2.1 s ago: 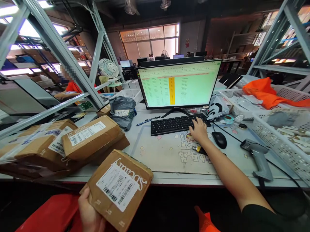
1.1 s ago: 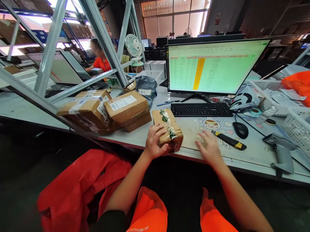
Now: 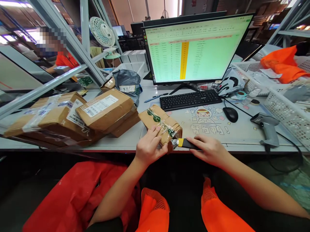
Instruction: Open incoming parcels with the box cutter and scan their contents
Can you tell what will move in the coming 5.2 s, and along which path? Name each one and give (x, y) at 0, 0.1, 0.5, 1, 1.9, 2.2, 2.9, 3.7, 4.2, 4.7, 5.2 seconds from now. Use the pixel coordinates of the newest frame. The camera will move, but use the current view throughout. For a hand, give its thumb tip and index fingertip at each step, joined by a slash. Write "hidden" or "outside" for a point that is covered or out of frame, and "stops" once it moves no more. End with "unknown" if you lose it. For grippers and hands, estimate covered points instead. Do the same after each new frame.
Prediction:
small cardboard parcel with green-printed tape: (161, 127) (161, 128) (156, 129) (159, 125) (155, 124) (166, 129) (179, 132) (170, 132) (170, 132) (171, 137) (170, 134)
black and yellow box cutter: (188, 144) (205, 126) (220, 135) (195, 141) (215, 122) (201, 129) (189, 149) (224, 109) (182, 139) (192, 129) (224, 109)
left hand: (166, 143)/(164, 139) (164, 143)/(162, 139) (145, 139)/(138, 129) (153, 131)/(152, 125) (139, 135)/(140, 130) (156, 144)/(139, 124) (180, 153)/(156, 143) (167, 156)/(153, 139) (158, 139)/(151, 131) (162, 145)/(157, 136) (160, 142)/(157, 132)
right hand: (195, 144)/(189, 134) (208, 131)/(206, 122) (219, 139)/(218, 131) (195, 146)/(189, 135) (214, 124)/(211, 115) (203, 133)/(198, 122) (196, 152)/(185, 142) (223, 112)/(222, 107) (186, 143)/(179, 132) (197, 135)/(187, 125) (221, 111)/(221, 107)

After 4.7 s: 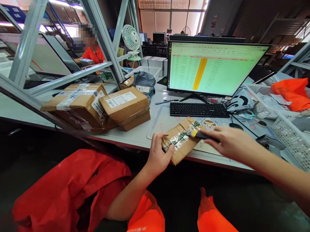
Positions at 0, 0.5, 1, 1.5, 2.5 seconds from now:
black and yellow box cutter: (202, 135) (231, 124) (219, 130) stops
left hand: (171, 145)/(169, 135) (170, 141)/(167, 132) (170, 143)/(179, 124) (167, 126)/(174, 122) (171, 123)/(170, 118)
right hand: (205, 142)/(196, 131) (228, 125)/(229, 122) (191, 134)/(187, 124) (182, 137)/(175, 130) (196, 154)/(194, 151)

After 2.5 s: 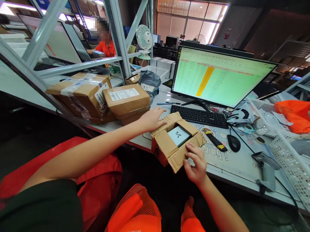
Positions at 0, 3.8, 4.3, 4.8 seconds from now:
small cardboard parcel with green-printed tape: (177, 140) outside hidden hidden

